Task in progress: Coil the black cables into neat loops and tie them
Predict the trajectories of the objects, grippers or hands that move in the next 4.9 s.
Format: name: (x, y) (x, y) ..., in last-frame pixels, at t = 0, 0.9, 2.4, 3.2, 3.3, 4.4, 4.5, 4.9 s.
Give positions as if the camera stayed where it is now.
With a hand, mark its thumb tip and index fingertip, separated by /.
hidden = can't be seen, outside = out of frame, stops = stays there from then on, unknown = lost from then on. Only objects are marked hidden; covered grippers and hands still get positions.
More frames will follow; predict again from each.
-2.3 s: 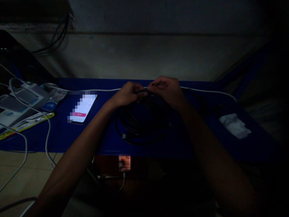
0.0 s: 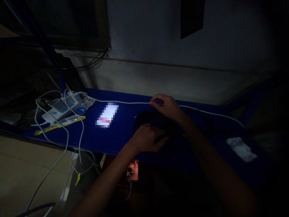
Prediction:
small coiled black cable: (154, 125) (151, 128) (149, 126) (148, 126) (148, 126) (148, 125) (149, 126) (154, 129)
left hand: (168, 140)/(163, 139) (163, 135)/(161, 137) (162, 137)/(162, 138) (161, 138)/(160, 139) (161, 139)/(160, 139) (161, 138)/(159, 139) (160, 138)/(160, 138) (162, 136)/(164, 134)
right hand: (149, 103)/(150, 103) (131, 110)/(133, 111) (131, 112)/(131, 109) (131, 107)/(132, 106) (130, 109)/(130, 108) (132, 100)/(136, 99) (135, 100)/(138, 98) (173, 116)/(175, 115)

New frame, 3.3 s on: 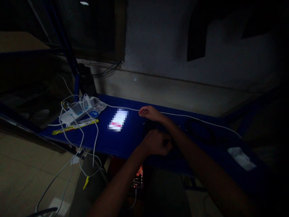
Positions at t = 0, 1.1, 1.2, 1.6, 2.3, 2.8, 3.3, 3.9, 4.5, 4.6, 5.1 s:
small coiled black cable: (157, 133) (159, 132) (159, 132) (164, 136) (170, 138) (170, 137) (169, 136) (168, 134) (165, 134) stops
left hand: (171, 145)/(169, 146) (170, 144)/(169, 145) (170, 144)/(170, 145) (172, 142)/(173, 141) (172, 153)/(174, 140) (173, 141)/(174, 139) (174, 144)/(178, 141) (171, 148)/(182, 144) (165, 147)/(175, 144) (165, 147)/(174, 143) (172, 151)/(176, 148)
right hand: (140, 116)/(139, 114) (145, 108)/(147, 108) (149, 108)/(150, 106) (185, 125)/(185, 124) (191, 137)/(190, 135) (203, 138)/(201, 139) (203, 127)/(202, 125) (184, 122)/(181, 125) (178, 127)/(176, 124) (177, 125)/(173, 122) (167, 120)/(165, 121)

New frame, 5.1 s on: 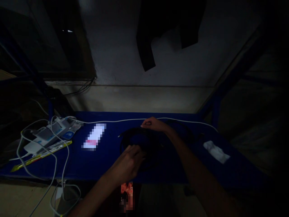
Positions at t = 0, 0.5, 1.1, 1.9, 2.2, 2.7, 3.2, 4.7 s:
small coiled black cable: (138, 141) (143, 142) (140, 135) (144, 125) (139, 129) (138, 129) (139, 130) (147, 134)
left hand: (144, 159)/(148, 154) (142, 134)/(143, 133) (140, 120)/(140, 121) (150, 105)/(150, 104) (143, 113)/(144, 111) (136, 114)/(137, 117) (139, 117)/(139, 122) (144, 127)/(140, 118)
right hand: (141, 126)/(142, 127) (141, 125)/(142, 127) (146, 114)/(147, 117) (148, 98)/(150, 100) (145, 108)/(147, 110) (144, 113)/(145, 117) (140, 118)/(142, 122) (140, 122)/(141, 123)

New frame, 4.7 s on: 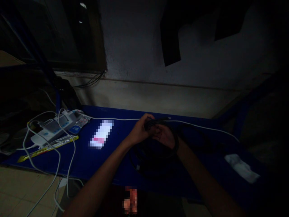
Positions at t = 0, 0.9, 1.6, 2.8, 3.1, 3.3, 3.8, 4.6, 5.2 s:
small coiled black cable: (161, 139) (159, 137) (159, 138) (155, 142) (157, 140) (160, 141) (159, 141) (152, 145) (151, 143)
left hand: (159, 131)/(154, 120) (151, 122)/(154, 118) (153, 123)/(157, 117) (157, 124)/(155, 123) (161, 123)/(159, 119) (163, 122)/(161, 120) (160, 122)/(159, 121) (151, 127)/(152, 127) (147, 125)/(148, 123)
right hand: (153, 124)/(154, 125) (154, 125)/(154, 125) (160, 122)/(160, 122) (156, 128)/(156, 126) (159, 125)/(160, 122) (162, 125)/(160, 120) (160, 126)/(159, 120) (150, 130)/(150, 128) (150, 130)/(149, 127)

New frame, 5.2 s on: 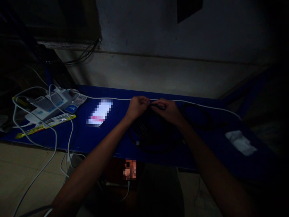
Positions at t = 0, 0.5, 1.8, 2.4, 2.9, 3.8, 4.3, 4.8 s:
left hand: (148, 103)/(150, 101) (150, 105)/(149, 101) (150, 105)/(151, 105) (152, 103)/(153, 101) (153, 103)/(154, 102) (151, 104)/(153, 103) (145, 207)/(144, 205) (136, 174)/(134, 165)
right hand: (152, 108)/(151, 105) (152, 105)/(152, 106) (154, 106)/(155, 108) (153, 109)/(154, 110) (152, 107)/(156, 110) (152, 107)/(156, 111) (151, 107)/(153, 108) (150, 107)/(155, 108)

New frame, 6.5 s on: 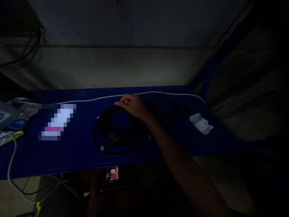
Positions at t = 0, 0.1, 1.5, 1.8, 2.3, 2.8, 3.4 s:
right hand: (115, 103)/(121, 105) (115, 103)/(121, 105) (115, 102)/(121, 105) (115, 102)/(122, 104) (118, 100)/(123, 103) (119, 102)/(123, 104) (121, 105)/(124, 104)

